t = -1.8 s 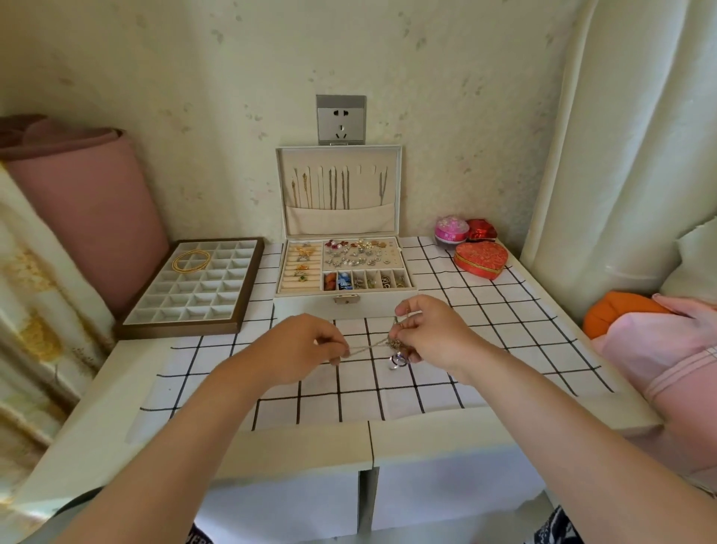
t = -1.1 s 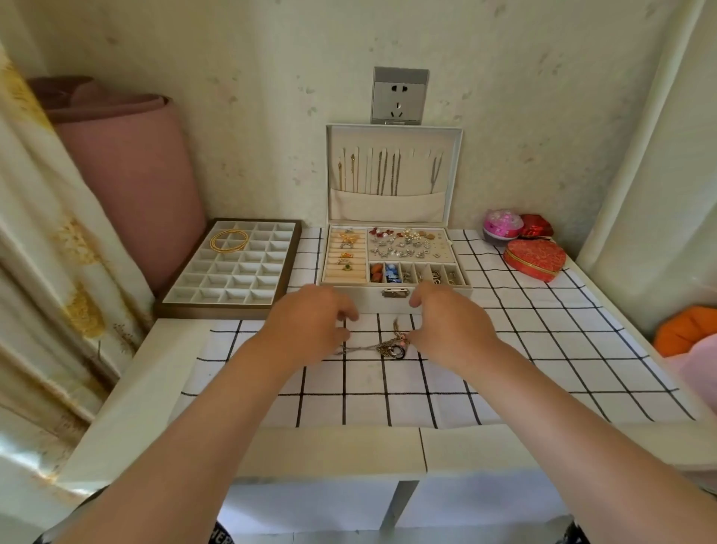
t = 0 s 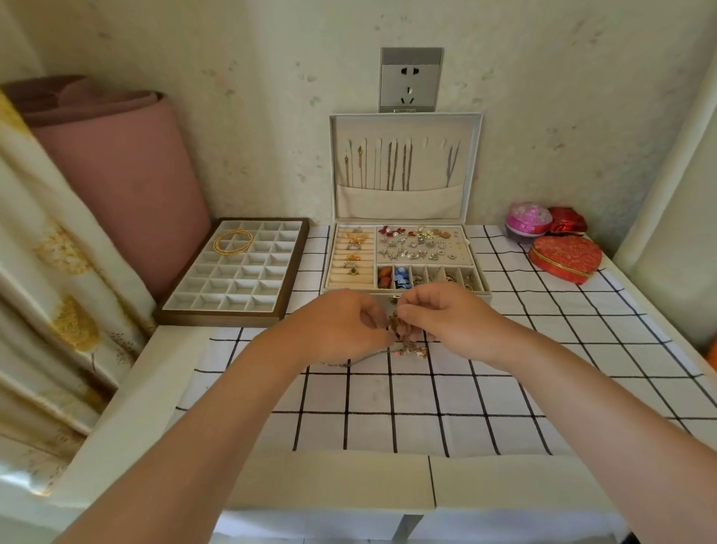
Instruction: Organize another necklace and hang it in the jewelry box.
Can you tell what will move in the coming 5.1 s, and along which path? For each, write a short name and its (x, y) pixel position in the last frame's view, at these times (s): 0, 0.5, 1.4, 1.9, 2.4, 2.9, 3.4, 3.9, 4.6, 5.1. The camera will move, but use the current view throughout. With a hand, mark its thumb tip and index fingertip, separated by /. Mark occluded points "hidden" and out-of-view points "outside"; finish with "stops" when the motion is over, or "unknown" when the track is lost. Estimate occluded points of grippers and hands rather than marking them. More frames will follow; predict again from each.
tangled necklaces with pendants: (400, 337) (397, 329) (390, 326) (384, 329) (385, 339) (382, 332) (382, 331) (384, 330) (379, 332) (390, 337)
left hand: (395, 335)/(392, 328) (389, 306)/(402, 302) (383, 294)/(391, 295) (372, 300)/(373, 316) (393, 304)/(396, 296) (370, 291)/(378, 299) (382, 290)/(387, 297) (381, 287)/(389, 291) (367, 285)/(376, 297) (396, 304)/(399, 295)
right hand: (399, 310)/(395, 323) (404, 299)/(409, 324) (391, 292)/(387, 297) (393, 296)/(386, 316) (397, 298)/(392, 294) (401, 292)/(384, 291) (393, 291)/(389, 294) (393, 300)/(386, 284) (402, 295)/(403, 304) (395, 292)/(393, 305)

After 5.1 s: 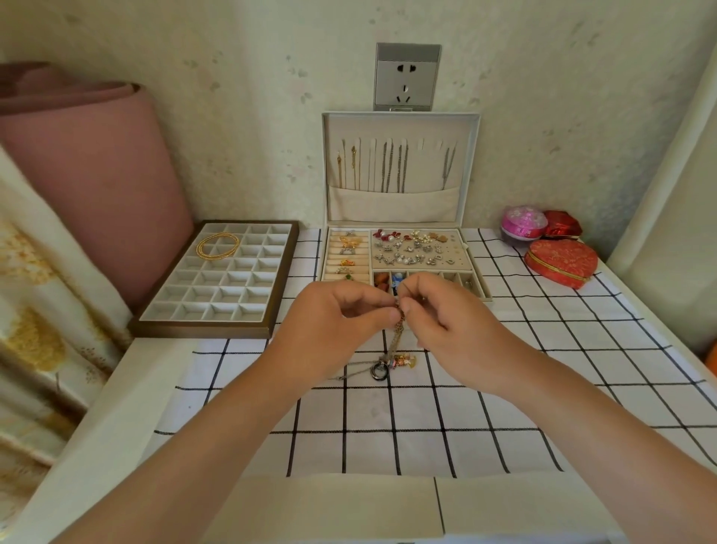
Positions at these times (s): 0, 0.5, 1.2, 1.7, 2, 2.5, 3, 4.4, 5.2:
tangled necklaces with pendants: (392, 350) (389, 348) (386, 348) (380, 358) (389, 353) (387, 346) (388, 348) (383, 331) (375, 333)
left hand: (398, 314)/(402, 304) (386, 294)/(395, 302) (388, 303)/(393, 315) (384, 346)/(376, 366) (398, 339)/(394, 344) (397, 324)/(385, 337) (393, 306)/(390, 316) (360, 284)/(356, 298) (369, 282)/(365, 304)
right hand: (397, 301)/(396, 315) (395, 304)/(384, 304) (392, 310)/(388, 312) (397, 329)/(396, 336) (401, 310)/(415, 330) (405, 289)/(400, 311) (399, 296)/(390, 269) (406, 297)/(389, 307) (392, 287)/(365, 309)

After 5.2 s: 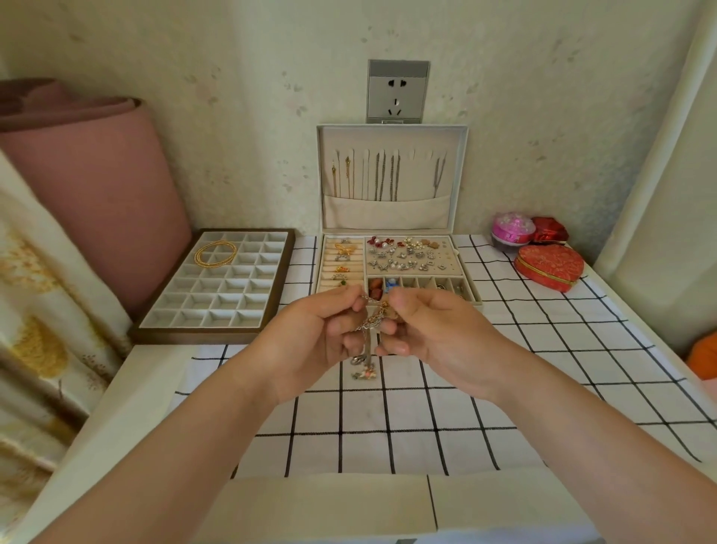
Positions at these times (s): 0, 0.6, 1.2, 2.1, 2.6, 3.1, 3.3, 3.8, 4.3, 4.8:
tangled necklaces with pendants: (369, 337) (380, 354) (344, 338) (318, 393) (311, 381) (292, 398) (298, 407) (276, 394) (275, 382) (292, 376)
left hand: (363, 288)/(359, 309) (383, 310)/(386, 315) (347, 279)/(364, 282) (261, 339)/(263, 325) (327, 423)/(318, 395) (245, 399)/(261, 407) (245, 397)/(257, 410) (263, 351)/(256, 373) (274, 338)/(288, 343) (289, 327)/(300, 338)
right hand: (384, 293)/(359, 314) (384, 295)/(380, 318) (362, 347)/(349, 324) (311, 356)/(316, 371) (303, 331)/(299, 348) (336, 384)/(323, 373) (341, 397)/(328, 385) (299, 398)/(300, 395) (292, 350)/(284, 352) (305, 331)/(288, 341)

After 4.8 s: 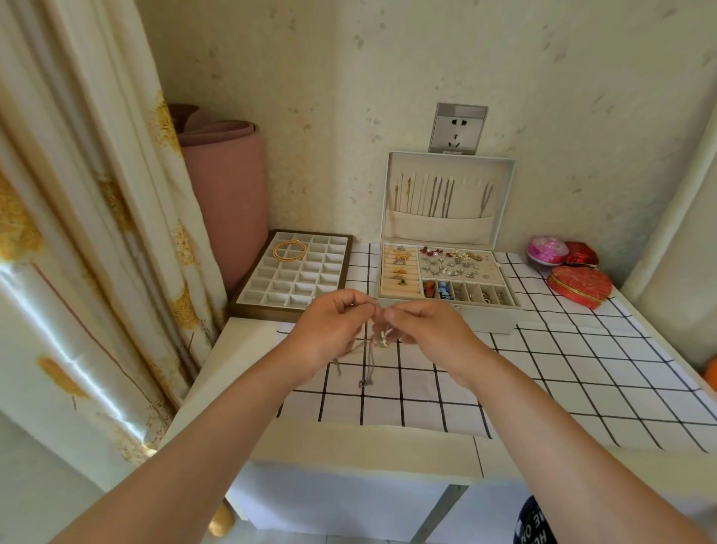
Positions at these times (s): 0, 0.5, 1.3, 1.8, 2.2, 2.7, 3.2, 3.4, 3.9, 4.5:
tangled necklaces with pendants: (372, 345) (381, 335) (365, 352) (389, 341) (375, 338) (369, 343) (363, 342) (362, 347) (349, 347) (345, 357)
left hand: (372, 307)/(381, 316) (371, 308)/(380, 313) (340, 319)/(352, 321) (400, 336)/(394, 324) (379, 321)/(384, 317) (367, 310)/(379, 315) (349, 304)/(356, 310) (344, 323)/(347, 334) (340, 331)/(342, 344) (305, 328)/(312, 314)
right hand: (384, 312)/(371, 318) (397, 307)/(383, 317) (395, 350)/(393, 358) (393, 324)/(390, 350) (403, 315)/(399, 332) (407, 335)/(396, 341) (426, 300)/(415, 305) (414, 326)/(414, 344) (413, 320)/(425, 335) (390, 326)/(371, 324)

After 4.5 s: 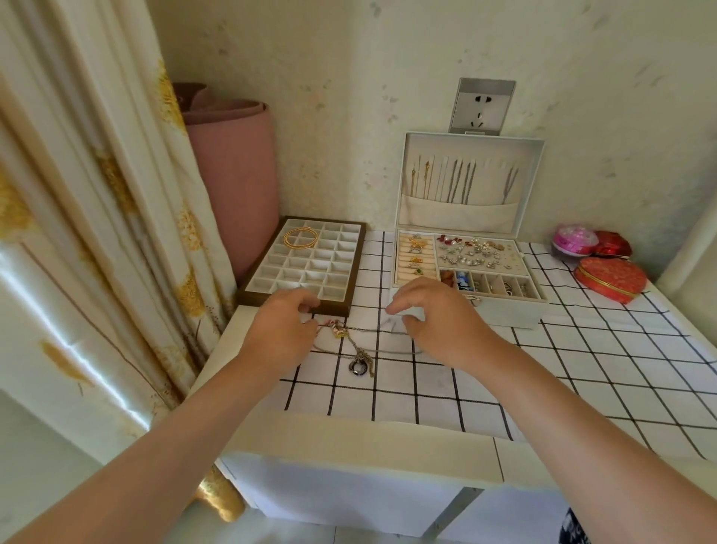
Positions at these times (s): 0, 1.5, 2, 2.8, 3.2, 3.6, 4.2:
tangled necklaces with pendants: (356, 349) (357, 368) (396, 359) (445, 387) (453, 380) (472, 364) (468, 358)
left hand: (315, 318)/(322, 304) (355, 349)/(363, 348) (386, 358)/(386, 357) (457, 365)/(453, 365) (467, 351)/(472, 350) (468, 325)/(474, 332) (474, 318)/(486, 322)
right hand: (404, 318)/(384, 315) (360, 383)/(354, 372) (409, 371)/(425, 373) (486, 379)/(484, 377) (491, 367)/(487, 370) (505, 323)/(498, 331) (502, 318)/(496, 324)

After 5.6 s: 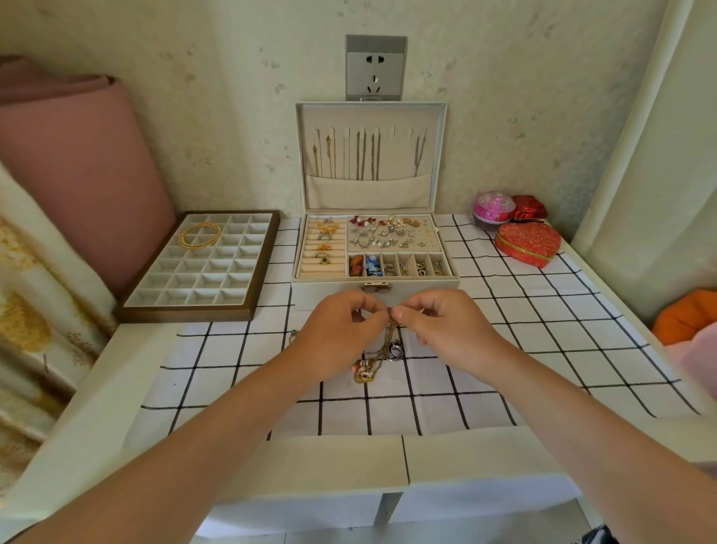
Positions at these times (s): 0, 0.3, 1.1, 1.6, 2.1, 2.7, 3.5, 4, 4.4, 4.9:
tangled necklaces with pendants: (381, 350) (382, 350) (382, 348) (380, 349) (378, 347) (382, 342) (376, 341) (371, 341) (372, 347) (367, 361)
left hand: (387, 309)/(389, 313) (389, 309)/(389, 313) (388, 317)/(393, 326) (385, 319)/(388, 328) (369, 320)/(386, 315) (370, 292)/(386, 301) (360, 293)/(374, 286) (339, 315)/(354, 300) (373, 363)/(370, 355) (312, 372)/(331, 376)
right hand: (392, 307)/(390, 315) (393, 304)/(389, 319) (398, 301)/(389, 316) (402, 300)/(398, 312) (395, 299)/(395, 320) (409, 286)/(417, 318) (442, 258)/(429, 269) (408, 293)/(405, 290) (377, 355)/(381, 349) (426, 369)/(421, 365)

